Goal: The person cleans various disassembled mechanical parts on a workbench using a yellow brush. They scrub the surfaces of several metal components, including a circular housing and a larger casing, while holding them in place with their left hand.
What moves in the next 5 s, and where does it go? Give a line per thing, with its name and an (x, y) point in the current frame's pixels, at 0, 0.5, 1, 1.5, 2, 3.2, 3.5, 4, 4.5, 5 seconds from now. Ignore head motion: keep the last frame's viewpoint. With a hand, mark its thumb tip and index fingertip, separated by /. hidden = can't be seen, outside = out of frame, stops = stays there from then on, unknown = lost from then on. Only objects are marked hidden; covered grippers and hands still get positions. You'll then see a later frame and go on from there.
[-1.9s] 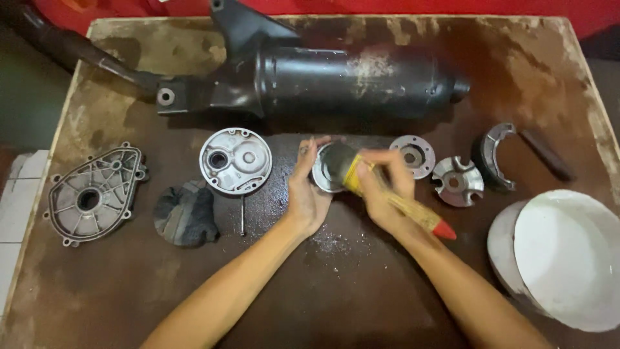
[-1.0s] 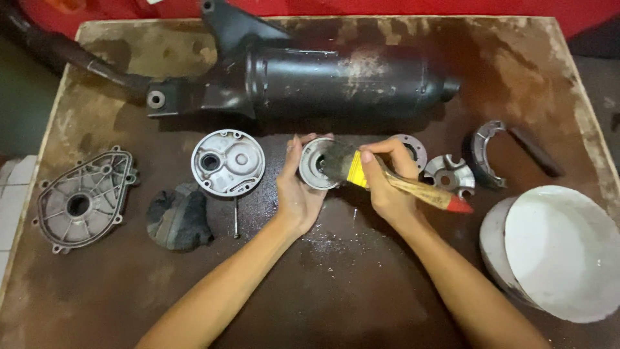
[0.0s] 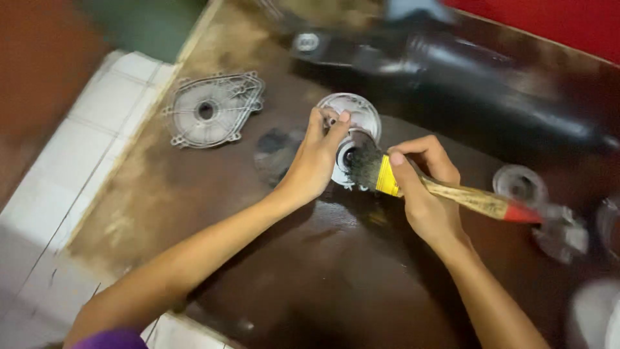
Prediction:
yellow paintbrush with red tip: (438, 189) (226, 185) (335, 169) outside outside (518, 225) (535, 212) (529, 222) (523, 222) (518, 222)
small cylindrical metal housing with mounting ears: (351, 160) (198, 200) (178, 194) stops
round silver metal cover with offset hole: (350, 118) (350, 118) (350, 118) (397, 165) (493, 204) (452, 172) (449, 165) (448, 163) (438, 156) (438, 155)
left hand: (342, 112)/(341, 113) (164, 161)/(171, 166) (271, 128)/(265, 116) (399, 145)/(374, 136) (517, 189)/(511, 203) (434, 144)/(438, 136) (438, 141)/(441, 146) (428, 136)/(435, 141) (418, 130)/(426, 127) (417, 129)/(427, 125)
right hand: (394, 158)/(395, 158) (181, 177)/(190, 173) (289, 151)/(295, 147) outside outside (483, 187)/(487, 188) (509, 180)/(509, 181) (503, 185)/(503, 187) (495, 185)/(497, 187) (486, 188)/(488, 190)

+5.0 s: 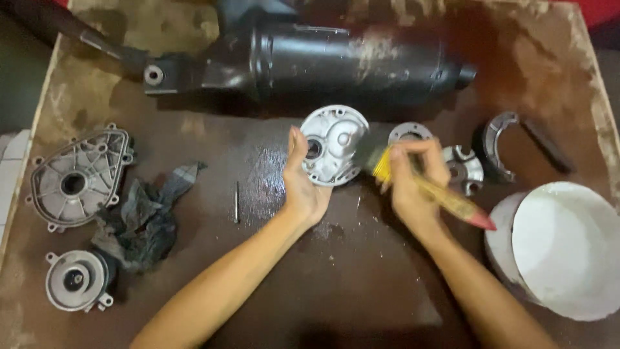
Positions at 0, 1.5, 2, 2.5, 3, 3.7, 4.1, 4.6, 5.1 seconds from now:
yellow paintbrush with red tip: (419, 184) (400, 196) (395, 207) (401, 205) (393, 208) (393, 201) (400, 187) (397, 198) (394, 203)
round silver metal cover with offset hole: (332, 145) (356, 158) (346, 155) (342, 154) (332, 150) (344, 157) (343, 157) (355, 161) (350, 159)
left hand: (293, 132)/(312, 120) (330, 143)/(337, 145) (317, 145)/(305, 139) (311, 138)/(319, 139) (295, 133)/(306, 125) (310, 137)/(321, 139) (309, 136)/(319, 126) (324, 139)/(330, 149) (316, 138)/(324, 148)
right hand: (384, 162)/(387, 163) (351, 180)/(353, 168) (356, 184)/(356, 173) (366, 178)/(369, 167) (364, 176)/(363, 173) (374, 166)/(382, 153) (356, 173)/(358, 156) (349, 181)/(350, 163) (356, 180)/(357, 167)

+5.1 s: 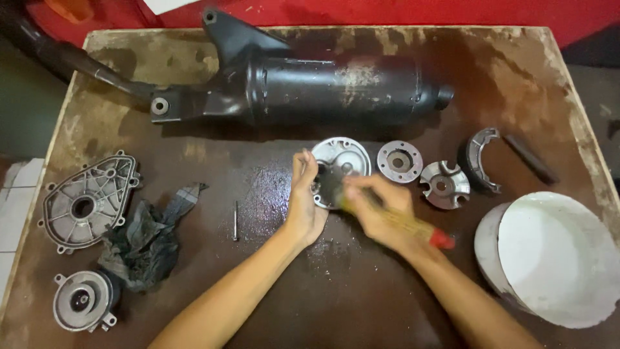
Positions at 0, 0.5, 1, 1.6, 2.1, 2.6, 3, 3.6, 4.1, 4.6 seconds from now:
yellow paintbrush with red tip: (382, 212) (388, 218) (391, 208) (400, 192) (399, 195) (399, 196) (385, 216) (396, 201) (386, 212) (384, 212)
left hand: (308, 154)/(316, 164) (297, 153)/(300, 146) (299, 154)/(309, 162) (297, 154)/(307, 159) (302, 153)/(313, 156) (300, 154)/(312, 157) (299, 152)/(311, 157) (305, 156)/(312, 161) stops
right hand: (345, 192)/(346, 180) (352, 193)/(352, 182) (354, 188)/(356, 178) (364, 175)/(363, 171) (358, 184)/(362, 175) (359, 183)/(359, 176) (365, 179)/(365, 171) (358, 186)/(356, 179) (350, 191)/(349, 183) (357, 183)/(357, 177)

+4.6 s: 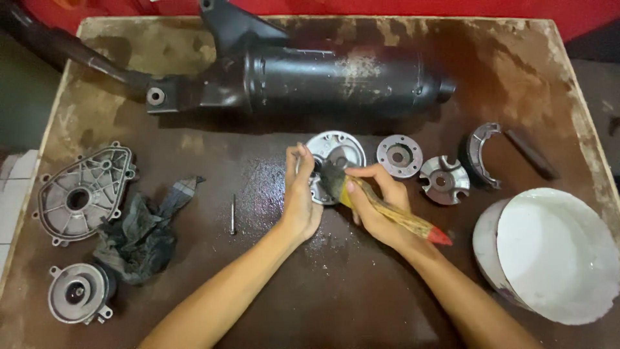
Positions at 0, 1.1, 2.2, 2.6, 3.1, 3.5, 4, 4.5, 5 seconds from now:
yellow paintbrush with red tip: (383, 207) (390, 206) (407, 188) (388, 207) (387, 206) (406, 189) (401, 197) (397, 200) (393, 205)
round silver metal cover with offset hole: (332, 167) (319, 155) (321, 150) stops
left hand: (304, 148)/(311, 157) (279, 147)/(291, 138) (279, 147)/(301, 133) (283, 148)/(295, 138) (286, 149)/(288, 140) (288, 147)/(298, 135) (284, 149)/(298, 136) (287, 148)/(296, 136) (282, 150)/(301, 135)
right hand: (355, 177)/(355, 172) (350, 190)/(347, 185) (383, 162)/(385, 155) (354, 185)/(356, 180) (360, 178)/(361, 176) (381, 164)/(381, 159) (366, 175)/(366, 174) (358, 181)/(357, 178) (350, 185)/(352, 185)

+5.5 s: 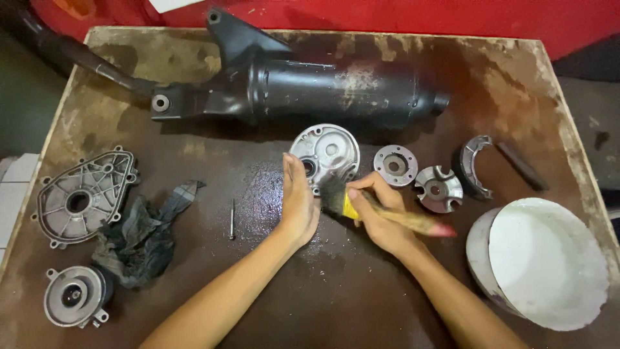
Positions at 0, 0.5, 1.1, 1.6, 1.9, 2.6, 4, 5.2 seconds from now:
yellow paintbrush with red tip: (386, 213) (388, 211) (394, 203) (381, 215) (400, 198) (389, 205) (394, 198) (595, 259)
round silver metal cover with offset hole: (325, 160) (324, 159) (323, 158) (322, 158) (323, 158) (322, 159) (338, 168) (340, 170)
left hand: (287, 155)/(294, 146) (289, 156)/(289, 149) (286, 156)/(292, 146) (287, 155)/(296, 143) (286, 156)/(294, 146) (289, 155)/(298, 142) (304, 155)/(317, 147) (301, 154)/(329, 145)
right hand: (353, 190)/(354, 188) (362, 184)/(369, 184) (357, 188)/(366, 185) (344, 199)/(353, 195) (364, 182)/(371, 182) (372, 174)/(378, 173) (356, 179)/(362, 167) (519, 203)/(526, 193)

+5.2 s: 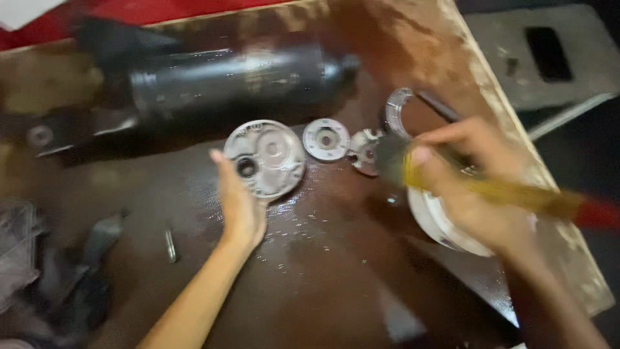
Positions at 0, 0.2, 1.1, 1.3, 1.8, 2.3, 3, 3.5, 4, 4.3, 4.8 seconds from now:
yellow paintbrush with red tip: (489, 188) (346, 183) (320, 178) (338, 159) (327, 175) (323, 177) (319, 193) (316, 191) (315, 181) (312, 193) (307, 185)
round silver metal cover with offset hole: (263, 160) (259, 160) (255, 157) (259, 157) (247, 158) (248, 157) (248, 160) (248, 158) (251, 155) (251, 161) (256, 155)
left hand: (212, 155)/(247, 136) (207, 158)/(242, 140) (207, 162)/(229, 146) (211, 162)/(224, 149) (197, 165)/(216, 150) (194, 160)/(215, 144) (197, 162)/(212, 147) (197, 164)/(220, 145) (203, 160)/(212, 150) (200, 162)/(223, 146) (208, 161)/(220, 148)
right hand: (419, 153)/(426, 141) (305, 166)/(309, 157) (287, 162)/(288, 158) (297, 149)/(299, 147) (291, 160)/(294, 156) (286, 160)/(289, 156) (288, 170)/(291, 167) (284, 169)/(287, 160) (285, 160)/(288, 153) (282, 168)/(286, 158) (278, 162)/(279, 148)

